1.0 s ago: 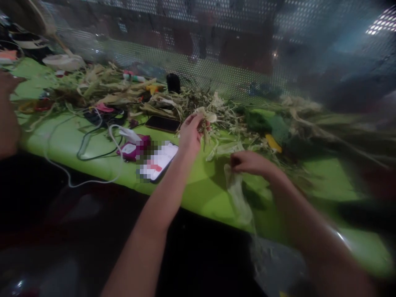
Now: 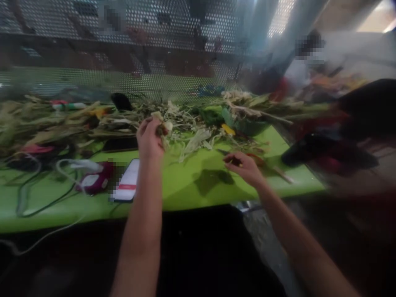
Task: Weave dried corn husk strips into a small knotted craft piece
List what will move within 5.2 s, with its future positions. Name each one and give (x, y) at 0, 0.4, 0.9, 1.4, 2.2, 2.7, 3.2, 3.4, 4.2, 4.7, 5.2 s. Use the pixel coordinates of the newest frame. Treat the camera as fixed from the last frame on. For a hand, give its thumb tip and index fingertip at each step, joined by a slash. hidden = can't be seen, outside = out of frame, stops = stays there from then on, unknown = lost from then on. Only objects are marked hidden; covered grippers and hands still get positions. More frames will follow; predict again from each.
small knotted corn husk piece: (163, 127) (199, 174) (216, 182) (214, 179) (212, 174) (211, 176) (212, 177) (210, 175) (210, 175) (207, 174) (205, 172)
left hand: (158, 115)/(157, 121) (202, 168)/(200, 166) (222, 182)/(218, 178) (215, 174)/(213, 172) (214, 171)/(211, 170) (213, 171)/(211, 170) (213, 173)/(210, 172) (210, 171)/(208, 170) (209, 172)/(207, 171) (206, 170)/(203, 170) (204, 167)/(201, 165)
right hand: (226, 165)/(224, 161) (222, 183)/(220, 172) (226, 175)/(223, 169) (226, 173)/(223, 169) (227, 172)/(223, 168) (229, 172)/(225, 162) (219, 170)/(217, 171) (239, 172)/(237, 171) (215, 175)/(215, 171) (218, 166)/(218, 165) (221, 166)/(219, 166)

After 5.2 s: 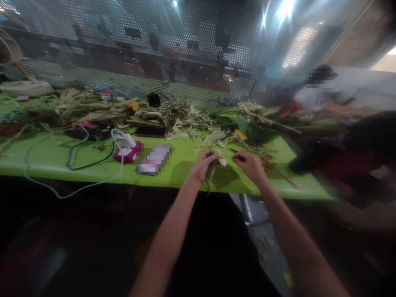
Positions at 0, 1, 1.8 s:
yellow and orange handled pliers: (261, 161) (252, 161) (257, 170)
right hand: (233, 159)/(231, 159) (257, 166)/(254, 158) (256, 178)/(255, 168)

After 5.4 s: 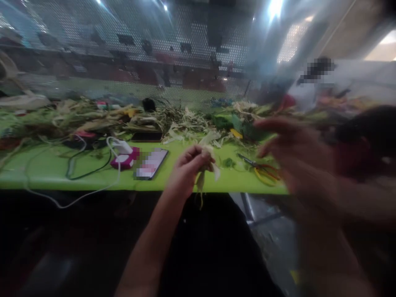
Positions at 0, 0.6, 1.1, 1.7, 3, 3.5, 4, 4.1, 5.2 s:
small knotted corn husk piece: (208, 161) (216, 169) (222, 174) (222, 171) (223, 173) (224, 173) (226, 171) (226, 171) (228, 179)
left hand: (208, 152)/(206, 155) (220, 163)/(215, 165) (227, 174)/(225, 175) (223, 166)/(218, 169) (224, 171)/(218, 171) (223, 173)/(223, 173) (222, 173)/(225, 172) (223, 173)/(225, 172) (231, 182)/(230, 182)
right hand: (262, 150)/(258, 129) (226, 164)/(226, 166) (227, 167)/(224, 170) (228, 170)/(228, 172) (228, 173)/(226, 174) (230, 174)/(228, 178) (231, 172)/(230, 170) (232, 172)/(231, 172) (231, 173)/(232, 175)

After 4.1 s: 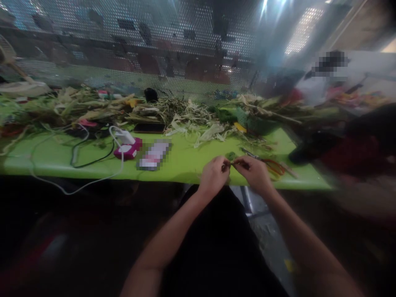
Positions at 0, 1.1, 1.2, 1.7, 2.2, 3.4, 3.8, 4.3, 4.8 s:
small knotted corn husk piece: (230, 164) (231, 172) (232, 173) (228, 166) (232, 168) (226, 162) stops
left hand: (226, 166)/(228, 165) (233, 175)/(233, 175) (236, 174)/(232, 173) (229, 163)/(226, 165) (232, 172)/(234, 164) (225, 162)/(226, 162) (222, 158)/(221, 160) stops
right hand: (235, 165)/(234, 165) (234, 166)/(235, 168) (234, 167)/(236, 168) (233, 166)/(231, 169) (235, 163)/(235, 165) (227, 162)/(227, 163) (227, 160)/(226, 162) (224, 157)/(227, 160) (228, 157)/(226, 155)

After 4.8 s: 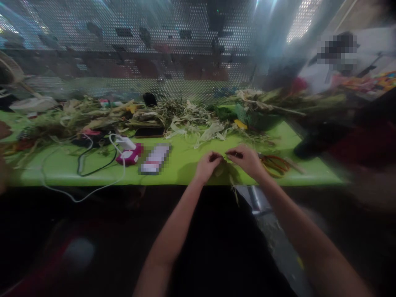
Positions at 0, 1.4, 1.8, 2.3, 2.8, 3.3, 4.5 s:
right hand: (228, 156)/(226, 154) (229, 158)/(224, 155) (228, 158)/(226, 158) (233, 158)/(234, 159) (231, 157)/(230, 158) (229, 157)/(229, 160) (228, 159)/(222, 157)

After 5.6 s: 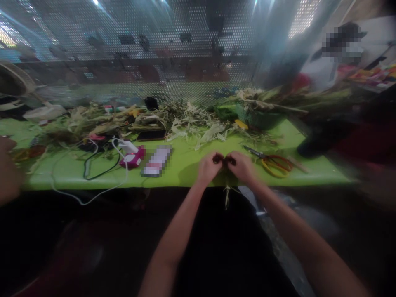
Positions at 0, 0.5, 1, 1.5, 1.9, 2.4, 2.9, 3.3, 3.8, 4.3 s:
left hand: (221, 162)/(223, 159) (220, 159)/(223, 158) (221, 159)/(223, 159) (219, 159)/(219, 160) (219, 157)/(218, 158) (214, 156)/(213, 158) (218, 156)/(217, 155) (225, 163)/(222, 161) stops
right hand: (229, 162)/(225, 162) (229, 160)/(223, 156) (229, 158)/(227, 157) (232, 157)/(230, 158) (232, 156)/(232, 159) (230, 158)/(232, 160) (225, 158)/(227, 159) (227, 161)/(228, 158) (227, 161)/(228, 158) (228, 159)/(229, 154)

